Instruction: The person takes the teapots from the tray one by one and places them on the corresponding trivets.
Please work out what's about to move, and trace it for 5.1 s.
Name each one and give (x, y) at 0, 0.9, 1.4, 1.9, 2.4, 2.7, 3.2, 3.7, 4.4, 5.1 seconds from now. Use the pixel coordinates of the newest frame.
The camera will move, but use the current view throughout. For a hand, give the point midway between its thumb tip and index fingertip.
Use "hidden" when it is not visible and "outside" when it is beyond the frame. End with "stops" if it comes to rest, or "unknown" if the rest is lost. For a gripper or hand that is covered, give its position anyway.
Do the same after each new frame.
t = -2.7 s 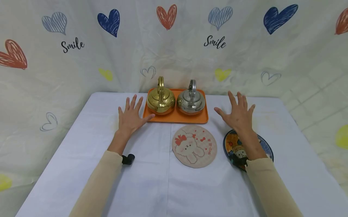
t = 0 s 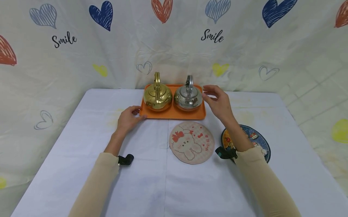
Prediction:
silver teapot: (188, 97) (188, 97) (188, 97) (188, 97) (187, 97) (187, 97) (186, 98) (187, 97) (191, 97) (199, 98)
right hand: (207, 90) (200, 90) (197, 89) (196, 87) (194, 86) (195, 86) (193, 87) (195, 87) (201, 86) (210, 85)

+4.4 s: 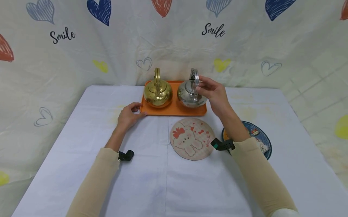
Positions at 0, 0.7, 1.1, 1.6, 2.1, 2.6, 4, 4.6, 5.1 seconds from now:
silver teapot: (192, 93) (199, 94) (202, 94) (208, 96) (213, 97) (217, 98) (226, 103) (228, 105) (231, 107)
right hand: (202, 82) (210, 81) (214, 81) (219, 83) (226, 85) (231, 86) (243, 91) (245, 93) (248, 97)

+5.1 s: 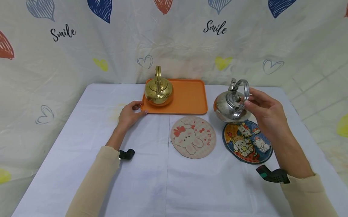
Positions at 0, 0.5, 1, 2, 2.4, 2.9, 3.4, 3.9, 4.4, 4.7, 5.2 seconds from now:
silver teapot: (232, 106) (235, 108) (239, 112) (245, 119) (247, 123) (250, 127) (251, 131) (252, 133) stops
right hand: (250, 95) (254, 98) (261, 103) (266, 111) (269, 114) (273, 117) (276, 120) (277, 126) (275, 129) (276, 129) (280, 119)

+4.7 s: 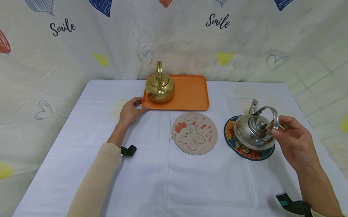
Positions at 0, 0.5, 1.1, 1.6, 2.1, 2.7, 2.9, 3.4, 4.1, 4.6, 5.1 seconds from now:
right hand: (281, 126) (284, 116) (281, 105) (266, 96) (256, 92) (239, 91) (232, 90) (219, 87) (210, 84) (200, 85) (192, 85)

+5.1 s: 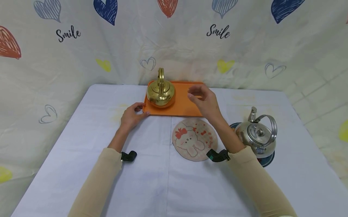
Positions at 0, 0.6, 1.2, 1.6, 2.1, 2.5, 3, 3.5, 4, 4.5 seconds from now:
right hand: (193, 91) (186, 92) (180, 92) (177, 91) (173, 89) (169, 90) (165, 91) (168, 89) (167, 87) (166, 85)

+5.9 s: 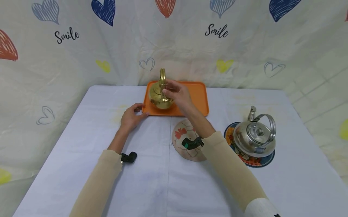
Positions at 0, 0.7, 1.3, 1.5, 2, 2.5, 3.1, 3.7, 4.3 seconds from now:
gold teapot: (163, 95) (167, 96) (168, 97) (169, 97) (171, 98) (174, 99) (178, 100) (180, 102) (184, 105)
right hand: (167, 85) (171, 86) (174, 87) (175, 87) (177, 88) (180, 90) (185, 91) (187, 92) (192, 96)

